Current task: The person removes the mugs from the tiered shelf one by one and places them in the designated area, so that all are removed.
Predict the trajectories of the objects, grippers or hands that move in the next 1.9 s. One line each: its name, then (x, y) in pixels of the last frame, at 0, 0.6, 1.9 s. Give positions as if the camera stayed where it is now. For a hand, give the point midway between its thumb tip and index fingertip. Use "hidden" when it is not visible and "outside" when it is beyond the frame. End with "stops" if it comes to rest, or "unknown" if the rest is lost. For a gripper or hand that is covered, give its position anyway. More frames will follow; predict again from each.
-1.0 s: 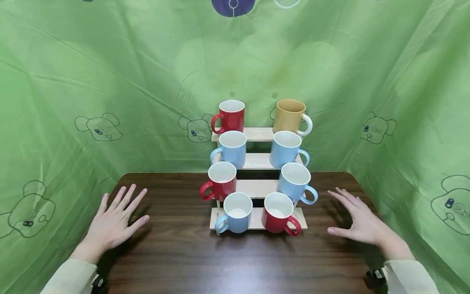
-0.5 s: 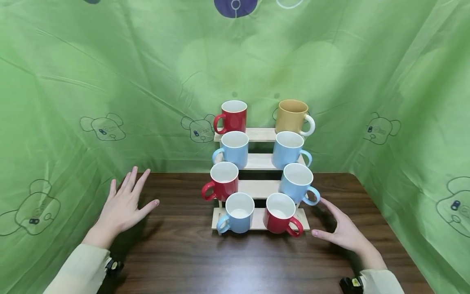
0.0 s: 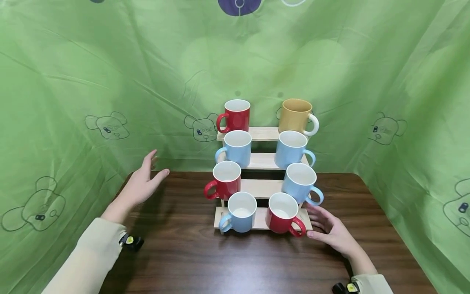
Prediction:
left hand: (158, 159) (181, 134) (229, 108)

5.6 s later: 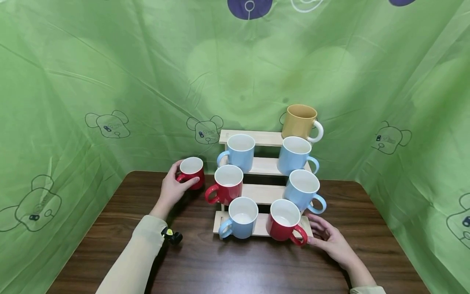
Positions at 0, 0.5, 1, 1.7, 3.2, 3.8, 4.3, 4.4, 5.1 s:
left hand: (189, 170) (190, 175) (192, 177) (190, 178) (186, 180) (202, 203) (211, 214) (213, 215) (217, 221)

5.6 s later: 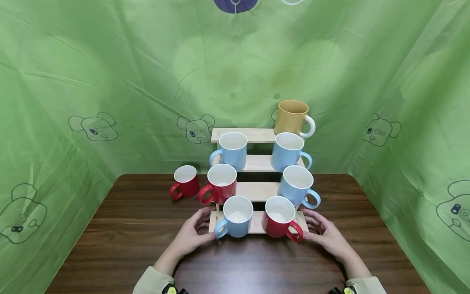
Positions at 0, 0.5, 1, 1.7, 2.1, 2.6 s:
right hand: (302, 223) (302, 223) (316, 208) (318, 129) (308, 113) (298, 110)

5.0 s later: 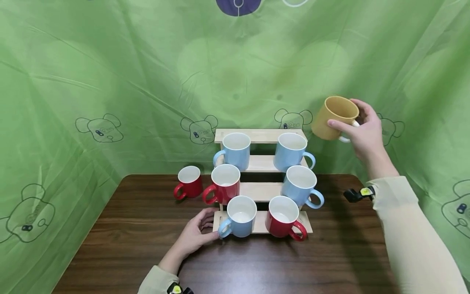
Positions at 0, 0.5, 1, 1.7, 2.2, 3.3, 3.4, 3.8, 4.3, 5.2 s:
yellow mug with white handle: (335, 118) (350, 142) (335, 164) (324, 176) (322, 177) (322, 178) stops
right hand: (341, 111) (355, 137) (340, 159) (328, 173) (326, 174) (324, 176) (325, 177) (324, 176) (330, 159) (327, 139)

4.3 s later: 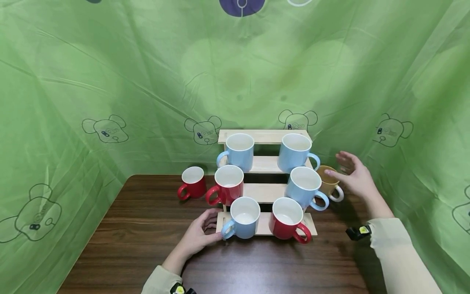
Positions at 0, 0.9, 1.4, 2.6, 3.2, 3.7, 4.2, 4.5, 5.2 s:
right hand: (335, 161) (332, 140) (316, 140) (298, 143) (297, 143) (297, 143) (297, 142) (297, 142) (301, 140)

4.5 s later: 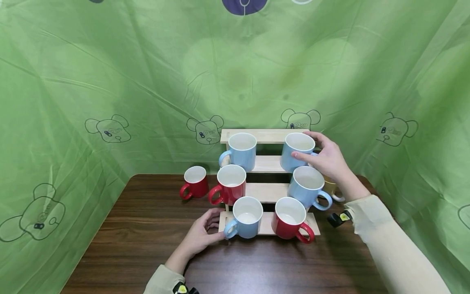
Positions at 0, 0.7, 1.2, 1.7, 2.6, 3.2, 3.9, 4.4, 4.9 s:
light blue mug: (298, 152) (302, 149) (308, 145) (320, 138) (356, 143) (365, 151) (369, 163) (363, 173) (360, 176)
right hand: (300, 142) (304, 140) (310, 136) (323, 130) (362, 137) (372, 144) (376, 156) (369, 166) (366, 170)

